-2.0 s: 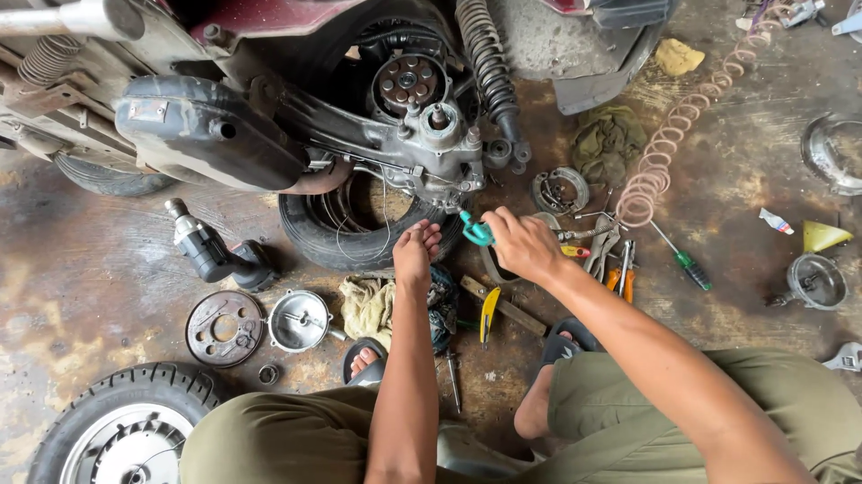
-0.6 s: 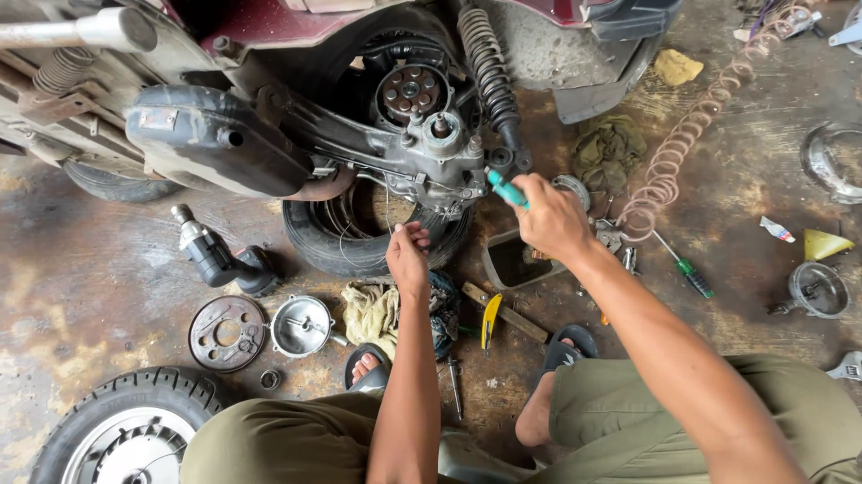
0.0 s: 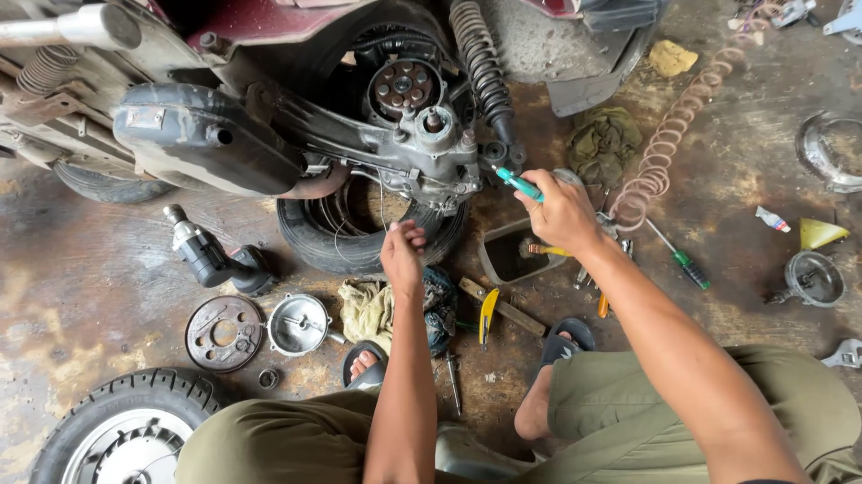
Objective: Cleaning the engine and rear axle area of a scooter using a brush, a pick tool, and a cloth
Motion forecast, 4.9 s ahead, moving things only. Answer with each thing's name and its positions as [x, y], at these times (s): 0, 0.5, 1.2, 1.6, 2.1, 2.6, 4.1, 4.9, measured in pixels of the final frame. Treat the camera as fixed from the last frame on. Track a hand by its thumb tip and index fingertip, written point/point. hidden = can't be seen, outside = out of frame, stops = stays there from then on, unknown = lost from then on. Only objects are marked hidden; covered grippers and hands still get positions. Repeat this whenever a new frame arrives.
teal air blow gun: [523, 186] [483, 214] [503, 216] [504, 221] [498, 218] [515, 194] [514, 194] [510, 178]
left hand: [393, 223]/[413, 222] [426, 208]/[422, 211] [426, 205]/[423, 210] [425, 207]/[423, 210] [426, 210]/[424, 212] [427, 210]/[424, 214] [436, 303]/[417, 285] [373, 299]/[359, 300]
right hand: [517, 195]/[522, 177] [493, 225]/[485, 202] [502, 217]/[494, 197] [508, 220]/[498, 201] [502, 221]/[493, 200] [517, 207]/[517, 186] [524, 207]/[526, 201] [498, 219]/[495, 218]

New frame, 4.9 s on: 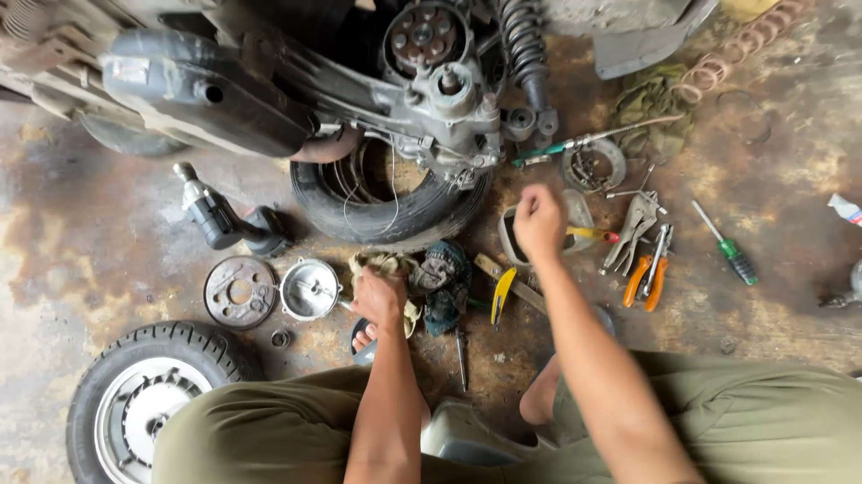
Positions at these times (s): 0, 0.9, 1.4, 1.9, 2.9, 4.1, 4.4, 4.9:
beige cloth: [384, 280] [381, 260] [410, 264] [404, 233] [341, 256] [438, 234] [400, 225] [420, 234]
dirty dark blue rag: [443, 285] [443, 285] [443, 285] [462, 269] [506, 232] [726, 146] stops
left hand: [391, 272]/[377, 272] [339, 200]/[354, 193] [341, 177]/[341, 166] [412, 260]/[411, 237] [340, 256]/[343, 239] [376, 210]/[388, 205] [332, 213]/[349, 208] [353, 213]/[331, 207]
right hand: [526, 197]/[522, 197] [424, 264]/[415, 264] [453, 257]/[431, 235] [408, 217]/[395, 190] [537, 234]/[529, 222] [563, 239]/[547, 209] [472, 252]/[467, 265] [485, 216]/[491, 211]

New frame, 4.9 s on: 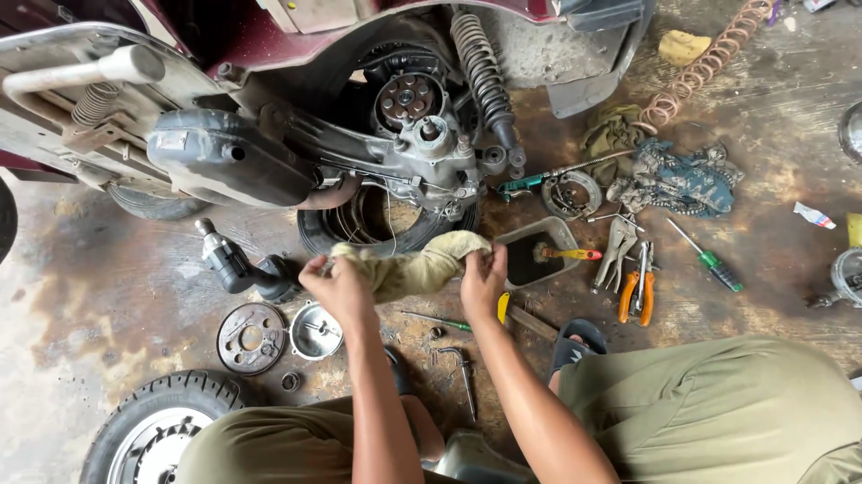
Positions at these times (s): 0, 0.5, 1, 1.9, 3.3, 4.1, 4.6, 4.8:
beige cloth: [408, 270] [454, 233] [453, 214] [456, 214] [441, 208] [447, 217] [459, 241] [466, 246]
left hand: [347, 256]/[328, 252] [443, 231]/[437, 230] [444, 227]/[439, 230] [448, 232]/[440, 235] [445, 231]/[443, 236] [445, 231]/[443, 235] [451, 246]/[440, 240] [447, 241]/[441, 238]
right hand: [469, 251]/[474, 246] [480, 235]/[493, 225] [472, 214]/[472, 213] [454, 224]/[471, 214] [455, 201]/[482, 187] [468, 211]/[476, 205] [469, 209]/[479, 202] [487, 200]/[491, 204]

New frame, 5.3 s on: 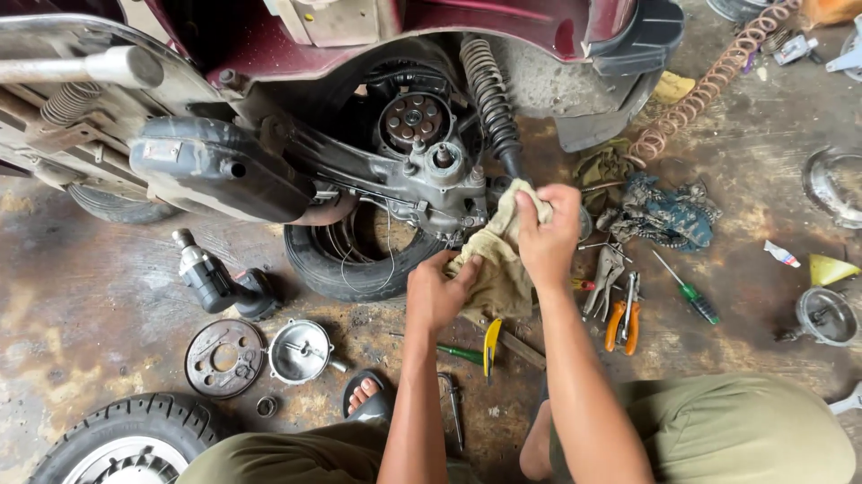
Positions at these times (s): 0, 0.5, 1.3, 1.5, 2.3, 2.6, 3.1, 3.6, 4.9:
beige cloth: [494, 263] [477, 246] [470, 241] [472, 239] [475, 240] [472, 245] [484, 245] [500, 273] [474, 226]
left hand: [480, 264]/[467, 262] [480, 257]/[477, 268] [467, 255]/[465, 266] [468, 254]/[464, 267] [469, 256]/[467, 270] [474, 261]/[470, 273] [466, 256]/[463, 262] [481, 279]/[473, 282] [445, 221]/[460, 206]
right hand: [519, 193]/[538, 196] [475, 201]/[492, 198] [472, 197]/[484, 201] [474, 195]/[483, 198] [477, 198]/[480, 203] [473, 200]/[478, 199] [511, 212]/[505, 217] [538, 239]/[534, 239] [503, 211]/[476, 204]

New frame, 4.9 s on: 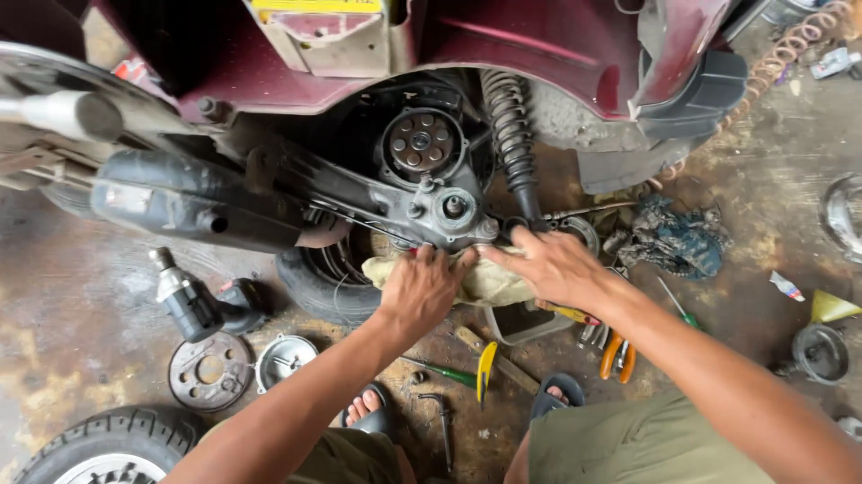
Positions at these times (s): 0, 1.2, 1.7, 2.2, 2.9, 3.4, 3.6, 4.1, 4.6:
beige cloth: [482, 278] [501, 316] [474, 315] [495, 319] [494, 323] [494, 317] [495, 317] [498, 318] [497, 324]
left hand: [451, 272]/[468, 253] [460, 343]/[457, 325] [451, 325]/[449, 319] [468, 339]/[461, 329] [472, 347]/[461, 337] [473, 350]/[462, 341] stops
right hand: [516, 263]/[486, 253] [535, 288]/[510, 284] [477, 276]/[479, 279] [518, 285]/[515, 279] [493, 271]/[491, 275] [492, 267]/[492, 267] [491, 267]/[494, 265] [489, 263]/[487, 268] [492, 265]/[496, 271]

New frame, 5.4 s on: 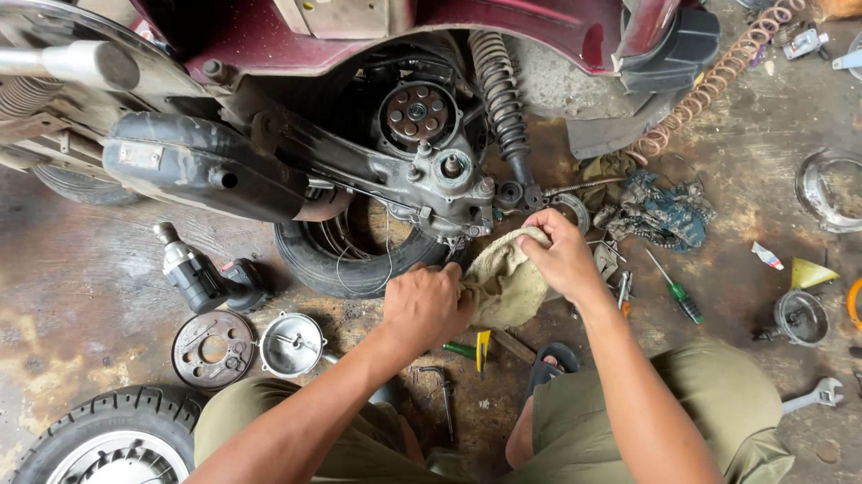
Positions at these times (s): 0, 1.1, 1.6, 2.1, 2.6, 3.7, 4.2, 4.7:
beige cloth: [505, 281] [500, 273] [493, 279] [487, 247] [489, 253] [490, 290] [492, 249] [468, 229]
left hand: [464, 298]/[448, 291] [474, 288]/[462, 280] [506, 291]/[468, 255] [468, 260]/[466, 250] [468, 252]/[472, 251] [487, 312]/[471, 309] [481, 283]/[462, 266] [472, 251]/[443, 245]
right hand: [524, 242]/[525, 228] [525, 235]/[524, 232] [511, 272]/[509, 255] [512, 226]/[495, 225] [508, 232]/[484, 220] [492, 291]/[494, 280] [520, 225]/[529, 209] [487, 192]/[508, 170]

